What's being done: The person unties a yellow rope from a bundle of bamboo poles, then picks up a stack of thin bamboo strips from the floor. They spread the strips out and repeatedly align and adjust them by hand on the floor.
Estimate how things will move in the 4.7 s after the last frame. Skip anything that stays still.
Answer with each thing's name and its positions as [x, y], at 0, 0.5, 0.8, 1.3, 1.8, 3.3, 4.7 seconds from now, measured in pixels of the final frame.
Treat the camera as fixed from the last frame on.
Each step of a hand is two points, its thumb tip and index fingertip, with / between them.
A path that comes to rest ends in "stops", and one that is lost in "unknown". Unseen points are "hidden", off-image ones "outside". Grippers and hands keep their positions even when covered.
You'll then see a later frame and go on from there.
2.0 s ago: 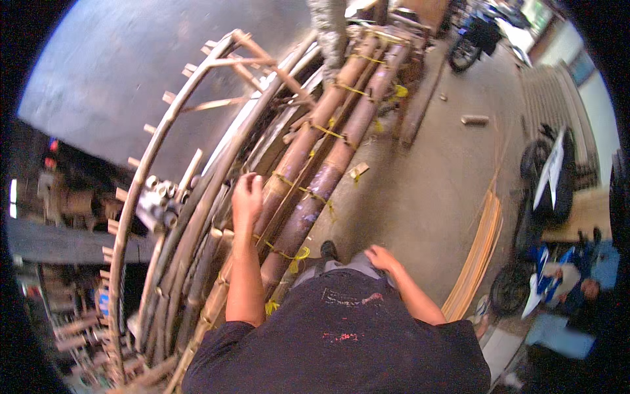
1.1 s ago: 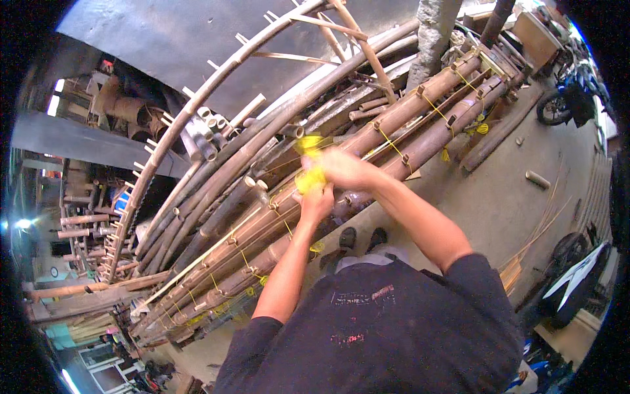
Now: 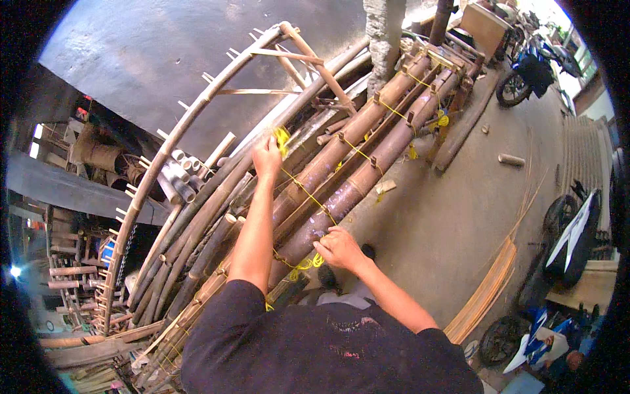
yellow rope: [293, 266] [293, 266] [293, 266] [277, 248] [257, 268] [264, 244] [264, 244]
yellow rope: [230, 281] [230, 281] [230, 281] [230, 281] [230, 281] [237, 293] [238, 285]
left hand: [276, 139]/[278, 143] [267, 147]/[267, 146] [276, 136]/[274, 131] [254, 197]/[251, 197] [279, 240]/[275, 237] [245, 279]/[240, 271] [217, 237]/[220, 238]
right hand: [315, 246]/[326, 251] [317, 240]/[326, 246] [333, 232]/[338, 243] [318, 256]/[304, 270] [252, 257]/[248, 257] [272, 285]/[265, 287] [296, 298]/[294, 306]

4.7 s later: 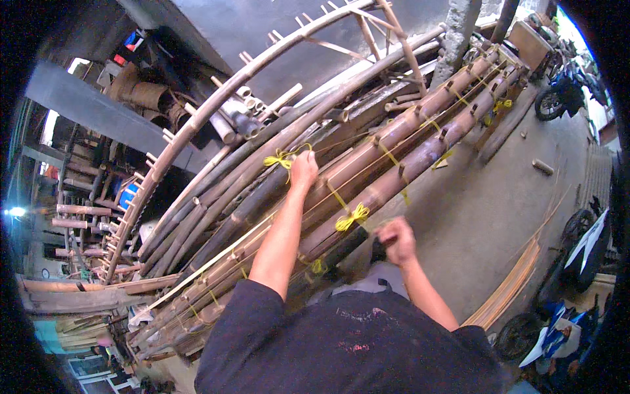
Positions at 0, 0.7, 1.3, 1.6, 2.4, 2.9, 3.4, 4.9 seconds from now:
yellow rope: [315, 265] [311, 226] [240, 200] [298, 226] [326, 208] stops
yellow rope: [243, 271] [243, 271] [243, 271] [243, 271] [193, 279] [248, 280] [238, 272] [203, 299]
left hand: [313, 154]/[312, 159] [292, 234]/[287, 229] [282, 227]/[283, 225] [264, 183]/[271, 184] [254, 259]/[249, 249] [247, 256]/[251, 254] [226, 227]/[227, 223] [205, 250]/[202, 241]
right hand: [399, 226]/[394, 236] [270, 252]/[269, 254] [261, 240]/[278, 250] [302, 284]/[315, 283] [212, 280]/[217, 278] [254, 310]/[268, 309] [260, 306]/[262, 299] [233, 324]/[236, 317]

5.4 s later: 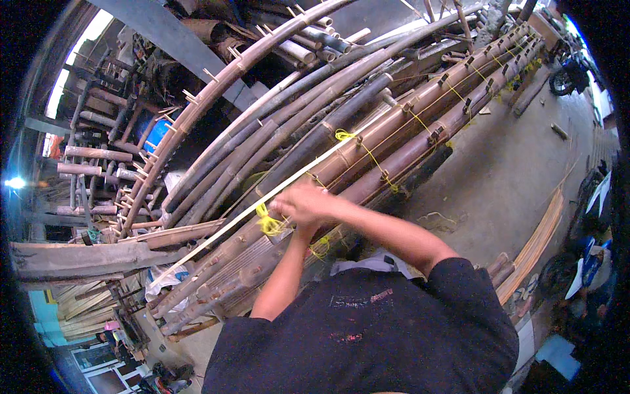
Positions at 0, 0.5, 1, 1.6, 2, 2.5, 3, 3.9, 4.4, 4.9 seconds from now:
yellow rope: [270, 221] [340, 201] [340, 195] [340, 195] [340, 195] hidden hidden hidden hidden hidden
yellow rope: hidden hidden [304, 223] [308, 208] [308, 222] [358, 205] hidden hidden hidden hidden
left hand: [331, 195]/[323, 185] [328, 180]/[331, 186] [298, 170]/[295, 172] [302, 219]/[304, 217] [285, 196]/[290, 196] [285, 159]/[275, 158] [469, 141]/[468, 132] [481, 163]/[474, 162] [505, 157]/[502, 154] [550, 180]/[548, 178]
right hand: [292, 199]/[292, 194] [338, 241]/[351, 244] [317, 260]/[318, 258] [268, 198]/[283, 197] [299, 264]/[309, 263] [404, 208]/[397, 211] [450, 244]/[451, 243] [471, 254]/[464, 258] [511, 238]/[506, 241] [538, 243]/[532, 243]

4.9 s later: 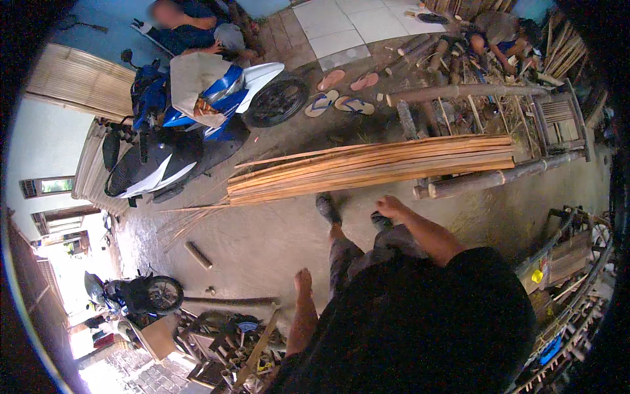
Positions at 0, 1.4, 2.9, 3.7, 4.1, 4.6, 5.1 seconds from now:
bundle of thin bamboo strips: [374, 167] [340, 178] [366, 163] [356, 168] [355, 169] [364, 182] [347, 190]
left hand: [308, 268]/[310, 270] [340, 241]/[336, 241] [331, 235]/[329, 237] [336, 240]/[332, 240] [336, 237]/[332, 236] [328, 218]/[334, 222] [331, 225]/[329, 229]
right hand: [374, 210]/[379, 210] [371, 161]/[374, 151] [362, 185]/[364, 178] [370, 178]/[375, 166] [382, 187]/[377, 176] [369, 230]/[369, 215] [368, 168]/[373, 160]

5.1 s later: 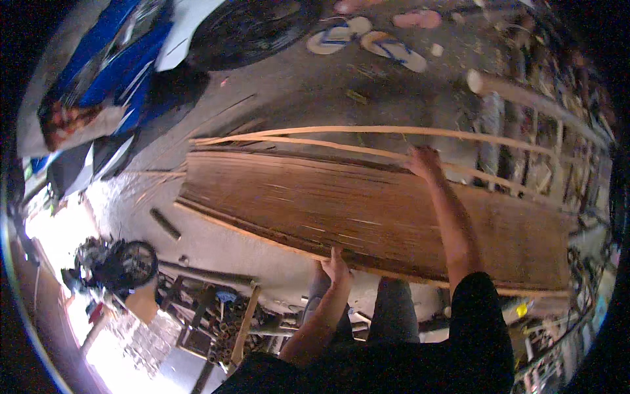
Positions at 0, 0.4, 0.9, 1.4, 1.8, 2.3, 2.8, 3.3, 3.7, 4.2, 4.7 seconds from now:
bundle of thin bamboo strips: [369, 212] [360, 219] [363, 209] [378, 184] [377, 182] [374, 189] [376, 193] [377, 193] [377, 194] [372, 192] [359, 193]
left hand: [333, 246]/[328, 244] [335, 264]/[330, 260] [335, 263]/[343, 257] [368, 239]/[375, 240] [365, 238]/[361, 244] [362, 256]/[364, 254] [360, 256]/[364, 254] [360, 255]/[365, 252] [361, 257]/[365, 253] [363, 257]/[364, 256] [347, 285]/[347, 279]
right hand: [403, 165]/[412, 151] [401, 181]/[417, 180] [408, 161]/[420, 153] [405, 135]/[416, 115] [404, 133]/[414, 118] [405, 128]/[415, 114] [404, 130]/[416, 118] [424, 137]/[435, 116] [427, 143]/[436, 116] [433, 144]/[441, 124] [429, 187]/[446, 171]

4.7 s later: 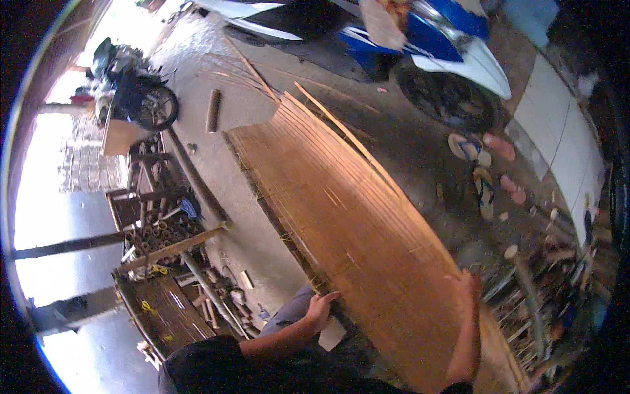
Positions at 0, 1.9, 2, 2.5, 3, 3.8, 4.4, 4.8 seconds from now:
bundle of thin bamboo strips: [364, 246] [318, 200] [322, 208] [322, 208] [329, 217] [327, 210] [344, 219] [339, 221]
left hand: [337, 293]/[339, 290] [256, 208]/[252, 209] [266, 229]/[260, 228] [305, 256]/[306, 247] [297, 255]/[298, 248] [374, 279]/[364, 284] [369, 270]/[384, 273] [367, 277]/[378, 280]
right hand: [446, 278]/[460, 278] [313, 173]/[323, 159] [317, 205]/[325, 192] [411, 274]/[432, 280] [417, 298]/[433, 287] [405, 303]/[411, 305] [417, 294]/[420, 297] [418, 287]/[422, 288]

